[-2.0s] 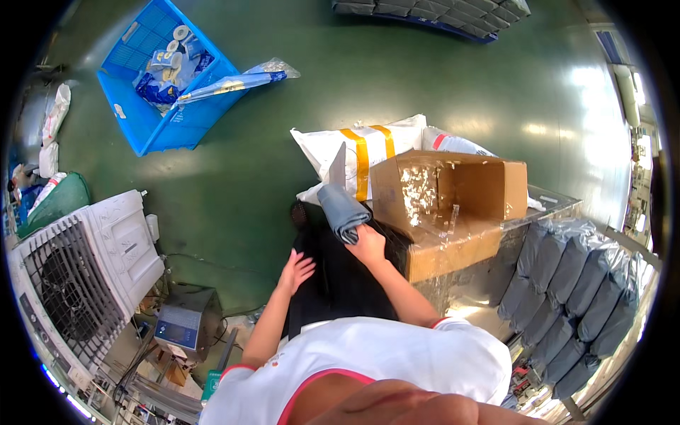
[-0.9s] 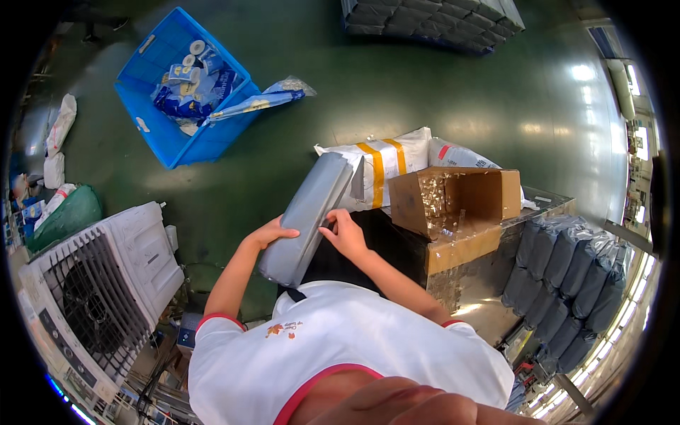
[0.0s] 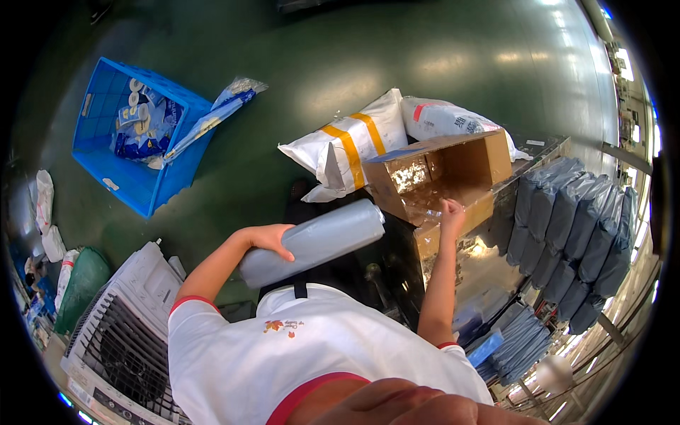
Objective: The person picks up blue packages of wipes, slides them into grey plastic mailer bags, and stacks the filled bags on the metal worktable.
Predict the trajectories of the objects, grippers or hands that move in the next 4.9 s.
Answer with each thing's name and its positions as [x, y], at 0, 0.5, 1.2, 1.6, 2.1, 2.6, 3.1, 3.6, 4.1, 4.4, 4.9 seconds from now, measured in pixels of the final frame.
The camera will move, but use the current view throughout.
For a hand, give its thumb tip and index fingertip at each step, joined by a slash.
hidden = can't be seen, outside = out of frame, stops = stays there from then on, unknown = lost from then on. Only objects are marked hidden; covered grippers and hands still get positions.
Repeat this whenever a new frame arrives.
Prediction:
bundle of grey plastic mailer bags: [313, 242] [392, 237] [450, 280] [453, 280] [460, 284] [442, 267] [447, 267] [438, 262] [448, 274] [462, 283] [470, 305]
left hand: [291, 262]/[304, 239] [373, 260]/[378, 230] [447, 280]/[446, 257] [435, 285]/[446, 277] [460, 261]/[450, 268] [429, 230]/[421, 237] [442, 235]/[433, 244] [423, 240]/[417, 226] [450, 272]/[453, 259] [482, 292]/[488, 279] [515, 319]/[522, 318]
right hand: [446, 199]/[444, 202] [392, 263]/[395, 242] [439, 295]/[458, 291] [437, 291]/[455, 292] [448, 288]/[453, 279] [425, 272]/[421, 254] [433, 269]/[434, 255] [435, 267]/[452, 261] [441, 264]/[462, 261] [457, 290]/[461, 287] [413, 323]/[416, 320]

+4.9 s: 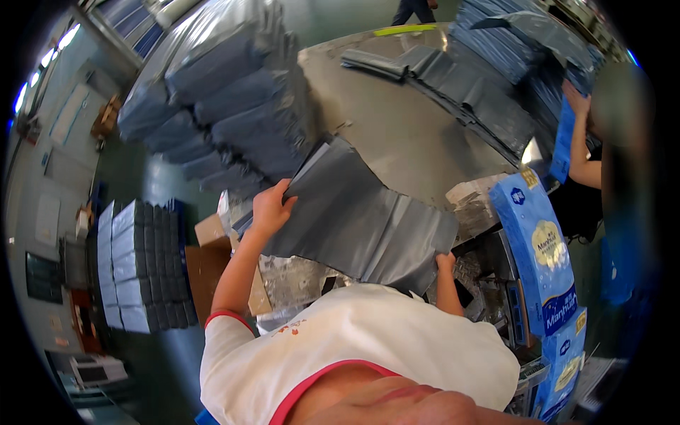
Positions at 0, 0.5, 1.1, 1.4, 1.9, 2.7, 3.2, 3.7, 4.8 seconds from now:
bundle of grey plastic mailer bags: [356, 221] [399, 148] [382, 140] stops
blue Manhua wipes package: [537, 253] [537, 253] [537, 253] [503, 172] [462, 193] [414, 249] [408, 262] [413, 262] [401, 309]
grey plastic mailer bag: hidden hidden hidden hidden hidden hidden [385, 147] [386, 143] [397, 227]
left hand: [294, 198]/[291, 184] [368, 74]/[369, 64] [371, 191]/[373, 178] [389, 233]/[389, 225] [418, 214]/[427, 217] [375, 269]/[376, 273] [378, 200]/[382, 185] [375, 185]/[373, 181] [352, 308]/[351, 306]
right hand: [439, 256]/[441, 248] [438, 245]/[441, 240] [418, 217]/[416, 207] [528, 173]/[531, 183] [490, 204]/[475, 201] [442, 267]/[438, 260] [440, 193]/[441, 187] [440, 170]/[441, 170] [430, 315]/[431, 307]

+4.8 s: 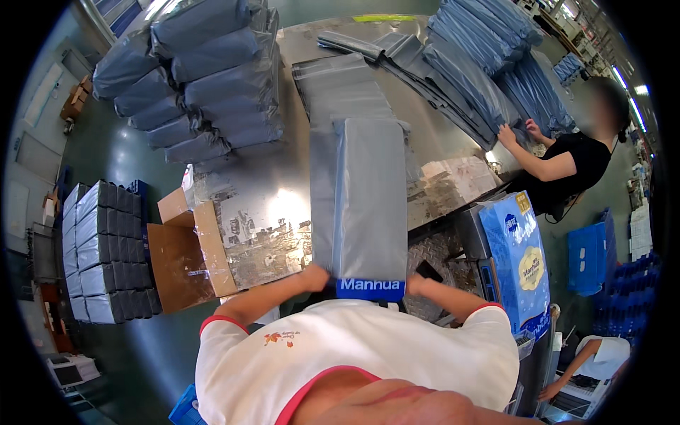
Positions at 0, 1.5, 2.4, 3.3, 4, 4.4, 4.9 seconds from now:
grey plastic mailer bag: [367, 200] [354, 161] [356, 146] [362, 124] [225, 41] [142, 36] [136, 18]
left hand: [321, 283]/[320, 281] [212, 250]/[211, 247] [301, 216]/[313, 210] [332, 147]/[331, 148] [167, 158]/[126, 115] [90, 71]/[94, 68] [166, 133]/[152, 125]
right hand: [400, 292]/[400, 285] [340, 276]/[338, 275] [391, 229]/[386, 221] [391, 162]/[381, 164] [287, 63]/[266, 59] [127, 34]/[144, 18] [202, 157]/[193, 134]

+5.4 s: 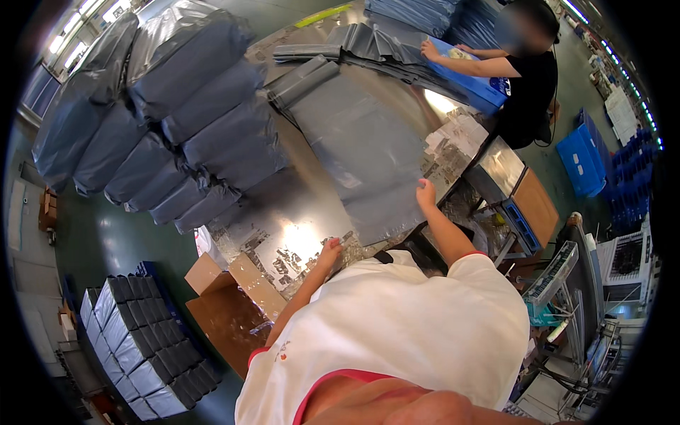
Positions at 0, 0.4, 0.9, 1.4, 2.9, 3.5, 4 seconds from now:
bundle of grey plastic mailer bags: [356, 149] [351, 152] [343, 145] [340, 125] [359, 127] stops
left hand: [342, 247]/[338, 239] [356, 234]/[351, 235] [356, 251]/[353, 252] [347, 207]/[345, 209] [353, 231]/[346, 244] [387, 218]/[380, 232] [389, 219]/[384, 231]
right hand: [420, 187]/[421, 181] [407, 170]/[410, 168] [359, 109]/[360, 110] [326, 57]/[328, 55] [419, 239]/[419, 240] [436, 271]/[435, 271] [433, 282]/[431, 282]

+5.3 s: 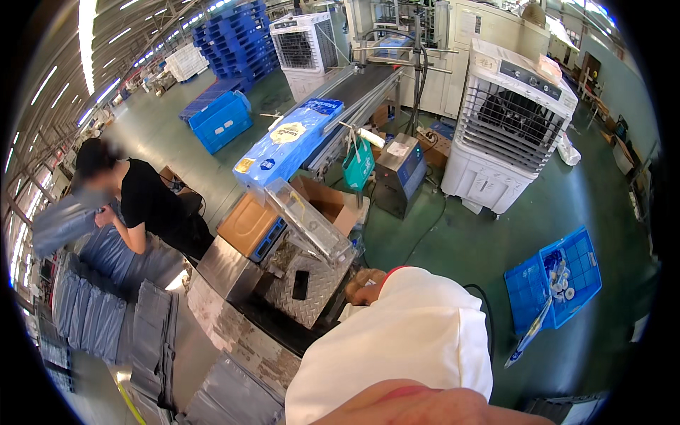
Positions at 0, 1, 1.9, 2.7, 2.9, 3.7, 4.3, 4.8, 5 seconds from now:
blue Manhua wipes package: [289, 140] [289, 140] [239, 220] [261, 345] [263, 364] [284, 357] [278, 357] [279, 372] [279, 370]
grey plastic mailer bag: hidden hidden hidden hidden hidden [231, 417] [224, 405] [218, 409] [216, 409]
left hand: [295, 342]/[306, 346] [308, 387]/[320, 385] [344, 395]/[347, 398] [284, 411]/[282, 418] [261, 422]/outside [278, 402]/[263, 405] [267, 407]/[266, 410] [263, 423]/[266, 423] [269, 418]/[271, 419]
right hand: [352, 301]/[356, 301] [331, 319]/[335, 316] [223, 291]/[223, 290] [233, 324]/[237, 318] [249, 337]/[253, 331] [225, 373]/[226, 370] [226, 357]/[224, 356] [228, 373]/[227, 369] [234, 368]/[234, 364]

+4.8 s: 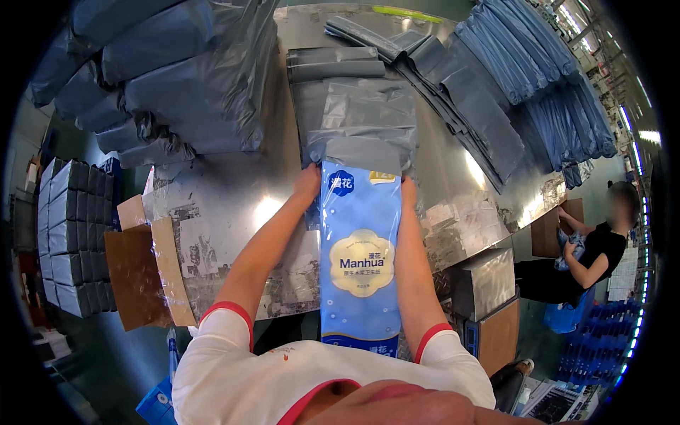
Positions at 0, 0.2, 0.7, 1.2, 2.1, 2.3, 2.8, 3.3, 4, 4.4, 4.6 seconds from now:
blue Manhua wipes package: [361, 255] [363, 256] [352, 297] hidden hidden hidden hidden hidden hidden hidden hidden
grey plastic mailer bag: [367, 127] [369, 127] [370, 192] [362, 162] [350, 185] [348, 182] [348, 185] [346, 184] [347, 189] [355, 173] [356, 159]
left hand: [317, 168]/[314, 168] [318, 180]/[314, 180] [307, 282]/[304, 282] [340, 256]/[333, 254] [262, 295]/[265, 296] [219, 289]/[222, 290] [320, 301]/[319, 286] [269, 310]/[269, 309] [252, 252]/[272, 241] [279, 248]/[287, 240] [288, 209]/[288, 219]
right hand: [397, 178]/[401, 179] [398, 191]/[401, 193] [394, 285]/[396, 287] [350, 258]/[355, 262] [361, 282]/[358, 289] [368, 281]/[363, 284] [367, 282]/[361, 284] [372, 272]/[370, 274] [373, 283]/[355, 274] [382, 273]/[380, 266] [384, 238]/[383, 241]

